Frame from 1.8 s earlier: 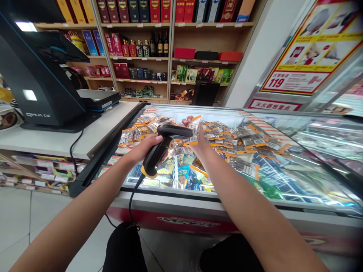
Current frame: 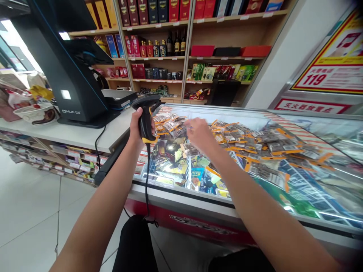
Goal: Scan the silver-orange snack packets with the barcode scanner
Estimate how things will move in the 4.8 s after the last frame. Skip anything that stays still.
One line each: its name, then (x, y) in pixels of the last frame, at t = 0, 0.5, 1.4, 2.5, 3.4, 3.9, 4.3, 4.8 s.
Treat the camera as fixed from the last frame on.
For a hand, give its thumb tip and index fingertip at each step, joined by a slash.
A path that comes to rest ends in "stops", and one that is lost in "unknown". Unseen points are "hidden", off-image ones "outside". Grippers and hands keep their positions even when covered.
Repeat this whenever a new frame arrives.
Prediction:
black and yellow barcode scanner: (146, 117) (148, 118) (166, 132) (153, 119) (164, 130) (165, 133) (163, 131) (166, 133)
silver-orange snack packet: hidden (166, 146) (190, 128) hidden hidden hidden hidden hidden
silver-orange snack packet: hidden hidden hidden (168, 132) (188, 126) (186, 129) hidden hidden
left hand: (141, 103)/(151, 116) (141, 104)/(151, 114) (171, 124)/(168, 134) (151, 106)/(158, 118) (170, 124)/(166, 131) (171, 125)/(167, 133) (169, 124)/(166, 131) (172, 125)/(168, 132)
right hand: (188, 129)/(185, 127) (161, 144)/(161, 136) (195, 118)/(196, 114) (165, 135)/(167, 126) (197, 120)/(196, 117) (196, 121)/(194, 118) (175, 135)/(176, 130) (179, 141)/(183, 135)

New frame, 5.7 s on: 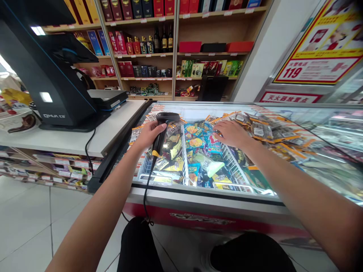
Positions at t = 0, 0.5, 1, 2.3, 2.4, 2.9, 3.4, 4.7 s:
black and yellow barcode scanner: (161, 131) (160, 130) (162, 133) (158, 128) (158, 129) (157, 127) (166, 134) (141, 119)
heap of silver-orange snack packets: (264, 134) (254, 136) stops
silver-orange snack packet: hidden hidden hidden hidden hidden (171, 131) (180, 134) hidden
left hand: (167, 124)/(162, 130) (166, 123)/(162, 129) (168, 125)/(162, 131) (164, 120)/(160, 128) (164, 120)/(160, 128) (164, 121)/(160, 129) (171, 122)/(168, 135) (135, 99)/(150, 115)
right hand: (213, 133)/(212, 130) (179, 126)/(185, 125) (183, 124)/(189, 118) (179, 130)/(176, 123) (170, 132)/(170, 124) (168, 137)/(171, 132) (181, 123)/(176, 129) (180, 133)/(180, 132)

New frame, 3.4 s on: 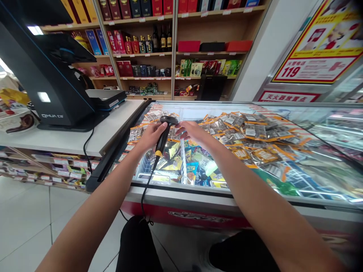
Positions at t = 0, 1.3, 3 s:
black and yellow barcode scanner: (164, 133) (139, 118) (148, 124)
left hand: (169, 121)/(165, 134) (132, 99)/(148, 115) (147, 109)/(154, 119)
right hand: (179, 122)/(174, 129) (178, 133)/(179, 131) (177, 126)/(185, 132)

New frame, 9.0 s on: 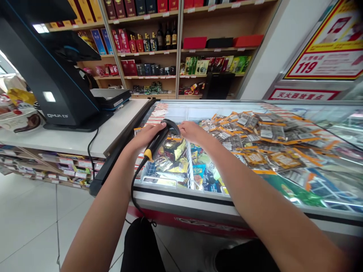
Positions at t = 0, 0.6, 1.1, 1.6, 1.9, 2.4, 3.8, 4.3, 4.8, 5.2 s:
black and yellow barcode scanner: (161, 136) (144, 120) (133, 118) (149, 124) (148, 126) (149, 128) (169, 144) (169, 144) (212, 136) (261, 126)
silver-orange snack packet: (175, 134) (178, 132) (184, 132) hidden hidden hidden hidden hidden hidden hidden
left hand: (167, 122)/(164, 135) (139, 103)/(146, 117) (132, 98)/(140, 109) (150, 109)/(154, 122) (148, 113)/(149, 124) (153, 118)/(149, 129) (168, 120)/(148, 90) (144, 140)/(144, 136) (158, 147)/(160, 144) (188, 142)/(189, 126)
right hand: (179, 130)/(179, 135) (186, 128)/(189, 128) (145, 140)/(140, 136) (175, 138)/(168, 140) (176, 138)/(169, 140) (159, 148)/(156, 139) (228, 137)/(256, 96) (169, 146)/(180, 155) unknown

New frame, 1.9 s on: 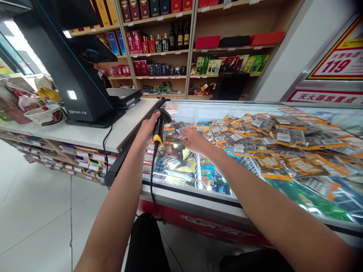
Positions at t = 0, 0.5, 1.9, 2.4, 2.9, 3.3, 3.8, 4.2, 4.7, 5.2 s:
black and yellow barcode scanner: (160, 125) (161, 127) (179, 143) (179, 143) (223, 136) (278, 128) (255, 149) (259, 145) (262, 142) (266, 141)
left hand: (160, 112)/(160, 123) (164, 117)/(159, 127) (180, 119)/(163, 90) (154, 138)/(154, 134) (167, 146)/(169, 142) (197, 142)/(199, 127) (199, 142)/(199, 128) (197, 142)/(196, 129) (186, 142)/(185, 126) (219, 152)/(222, 139)
right hand: (185, 138)/(177, 140) (168, 146)/(165, 137) (240, 138)/(273, 97) (179, 145)/(188, 155) unknown

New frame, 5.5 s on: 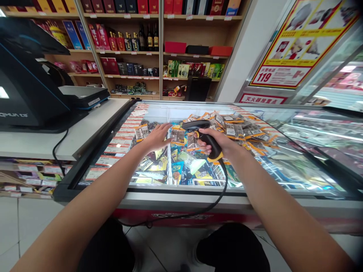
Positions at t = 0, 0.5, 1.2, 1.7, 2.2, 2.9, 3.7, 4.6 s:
black and yellow barcode scanner: (207, 138) (208, 137) (213, 132) (217, 130) (217, 132) (207, 144) (215, 133) (218, 129)
left hand: (174, 139)/(175, 126) (173, 140)/(172, 130) (178, 144)/(185, 135) (170, 143)/(176, 131) (182, 151)/(186, 142) (172, 141)/(170, 134) (171, 140)/(171, 131) (198, 147)/(198, 135)
right hand: (197, 130)/(201, 137) (198, 128)/(200, 135) (204, 124)/(206, 129) (207, 123)/(208, 126) (207, 124)/(208, 127) (196, 136)/(202, 142) (205, 125)/(206, 129) (209, 120)/(210, 123)

